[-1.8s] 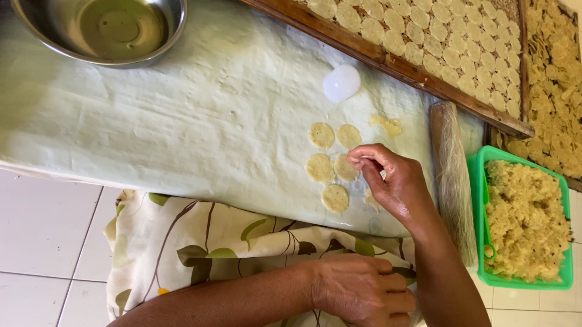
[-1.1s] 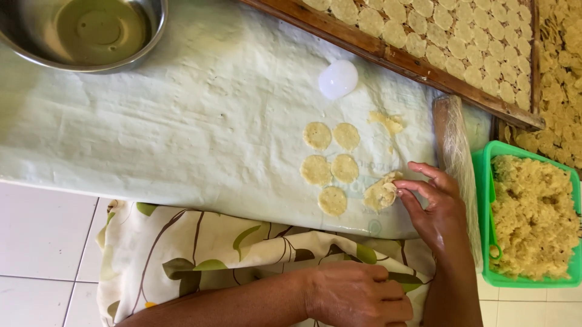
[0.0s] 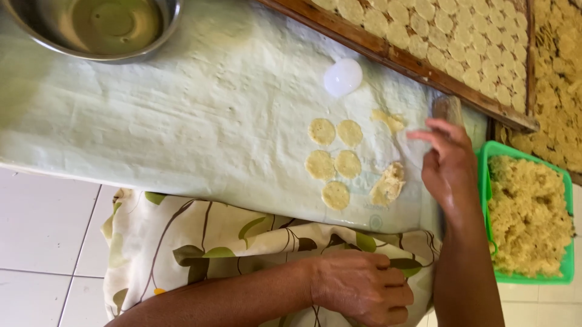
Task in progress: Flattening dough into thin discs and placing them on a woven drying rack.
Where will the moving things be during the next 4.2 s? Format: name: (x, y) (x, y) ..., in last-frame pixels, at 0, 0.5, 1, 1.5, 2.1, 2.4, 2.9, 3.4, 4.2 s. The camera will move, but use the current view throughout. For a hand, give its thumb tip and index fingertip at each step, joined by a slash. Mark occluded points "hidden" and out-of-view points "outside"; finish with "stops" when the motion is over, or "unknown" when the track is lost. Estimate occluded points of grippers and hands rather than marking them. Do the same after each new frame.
small lump of leftover dough: (388, 184) (388, 184) (394, 194) (396, 195) (394, 197) (392, 196) (397, 200) (399, 197) (395, 200)
ragged thin dough scrap: (388, 121) (402, 160) hidden hidden hidden hidden hidden hidden hidden
left hand: (384, 319)/(381, 309) (385, 291)/(384, 287) (376, 186)/(392, 162) (404, 184)/(397, 181) (396, 188)/(391, 182) (388, 185)/(396, 181) (397, 193)/(396, 186) (395, 186)/(403, 182) (390, 187)/(401, 187)
right hand: (437, 155)/(414, 134) (442, 176)/(421, 161) (432, 212)/(415, 193) (423, 212)/(412, 190) (439, 210)/(432, 200) (433, 208)/(422, 196) (420, 209)/(405, 191) (431, 204)/(426, 190) (430, 200)/(427, 187)

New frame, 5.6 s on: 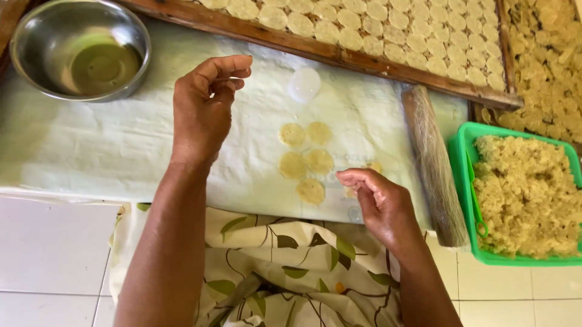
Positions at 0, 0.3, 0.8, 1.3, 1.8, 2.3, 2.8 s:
thin round dough disc: (319, 162) (319, 162) (319, 162) (319, 162) (312, 156) (328, 152) (326, 128)
left hand: (228, 91)/(248, 66) (208, 81)/(228, 54) (236, 97)/(254, 72) (234, 95)/(252, 73) (235, 91)/(250, 72) (247, 95)/(264, 72) (278, 109)/(308, 107)
right hand: (357, 187)/(343, 174) (330, 182)/(314, 171) (299, 197)/(300, 183) (327, 161)/(325, 152) (320, 160)/(313, 147) (342, 154)/(333, 139) (357, 139)/(352, 118)

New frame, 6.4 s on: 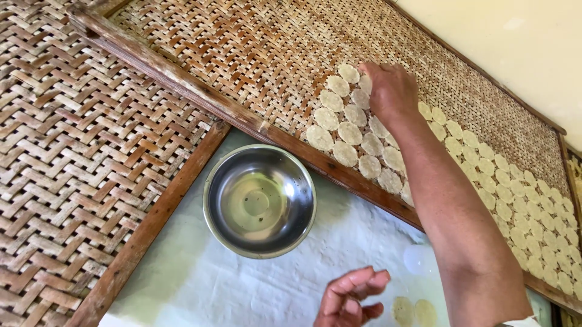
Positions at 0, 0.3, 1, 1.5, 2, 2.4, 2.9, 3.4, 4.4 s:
thin round dough disc: (425, 313) (425, 313) (445, 317) (438, 311) (439, 312) (459, 324) outside outside (433, 157)
left hand: (359, 304)/(364, 274) (332, 277)/(346, 246) (340, 269)/(351, 240) (345, 270)/(357, 245) (359, 276)/(367, 251) (386, 291)/(384, 267) (397, 293)/(413, 272) (405, 294)/(416, 275) (399, 298)/(407, 274)
right hand: (386, 93)/(362, 69) (413, 140)/(412, 131) (415, 309)/(420, 301) (437, 302)/(430, 286) (434, 304)/(431, 287) (467, 314)/(456, 292) (479, 323)/(460, 300) (458, 315)/(446, 287) (444, 146)/(434, 139)

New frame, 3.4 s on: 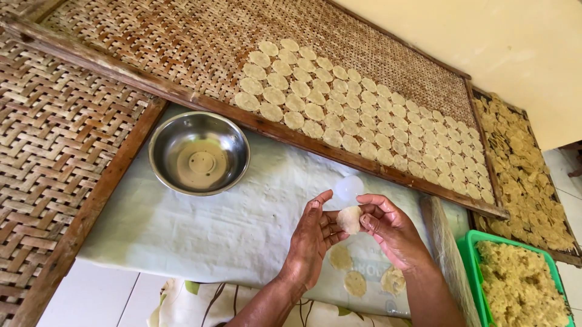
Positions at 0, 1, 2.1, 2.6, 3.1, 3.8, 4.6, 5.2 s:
thin round dough disc: (350, 220) (325, 96) (254, 26) (252, 24) (259, 31) stops
thin round dough disc: (341, 258) (341, 258) (341, 258) (341, 258) (341, 258) (341, 258) (355, 230) (283, 110)
right hand: (366, 216)/(360, 200) (341, 90)/(335, 86) (278, 37)/(274, 17) (278, 40)/(260, 18) (298, 43)/(278, 24) (348, 242)/(348, 235) (369, 229)/(365, 217) (296, 106)/(293, 95)

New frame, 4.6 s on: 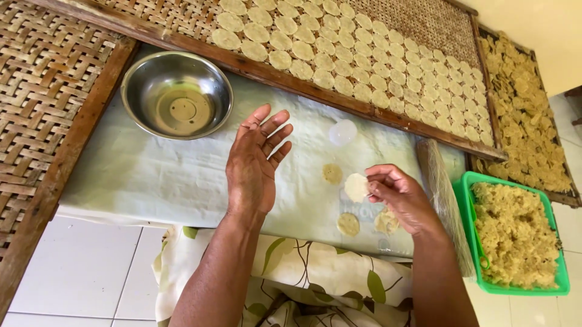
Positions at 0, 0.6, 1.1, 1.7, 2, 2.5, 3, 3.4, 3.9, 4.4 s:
thin round dough disc: (356, 187) (277, 59) (188, 28) (205, 39) (207, 40) (201, 39) (208, 42) stops
left hand: (251, 126)/(265, 109) (340, 186)/(336, 168) (352, 203)/(342, 190) (355, 210)/(345, 192) (357, 211)/(346, 194) (351, 216)/(342, 202) (350, 217)/(342, 202) (346, 221)/(340, 201) (348, 227)/(344, 201) (348, 210)/(344, 200)
right hand: (371, 187)/(367, 175) (293, 55)/(290, 44) (209, 32)/(206, 21) (223, 45)/(223, 29) (232, 43)/(223, 29) (217, 46)/(213, 39) (229, 47)/(222, 47) (244, 62)/(218, 45) (241, 76)/(221, 36) (242, 71)/(221, 30)

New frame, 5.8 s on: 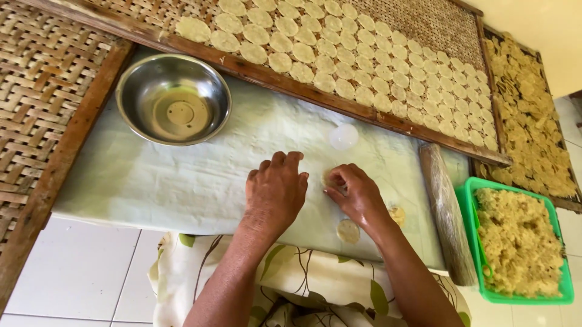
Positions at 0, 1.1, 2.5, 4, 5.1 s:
thin round dough disc: (332, 178) (290, 59) (201, 7) hidden outside
thin round dough disc: (348, 231) (348, 231) hidden (348, 215) (363, 132)
left hand: (303, 177)/(297, 157) (322, 196)/(318, 186) (336, 206)/(331, 194) (318, 169)/(306, 168) (329, 189)/(320, 177)
right hand: (326, 189)/(333, 177) (298, 48)/(297, 33) (232, 14)/outside (352, 228)/(357, 220) (380, 124)/(377, 108)

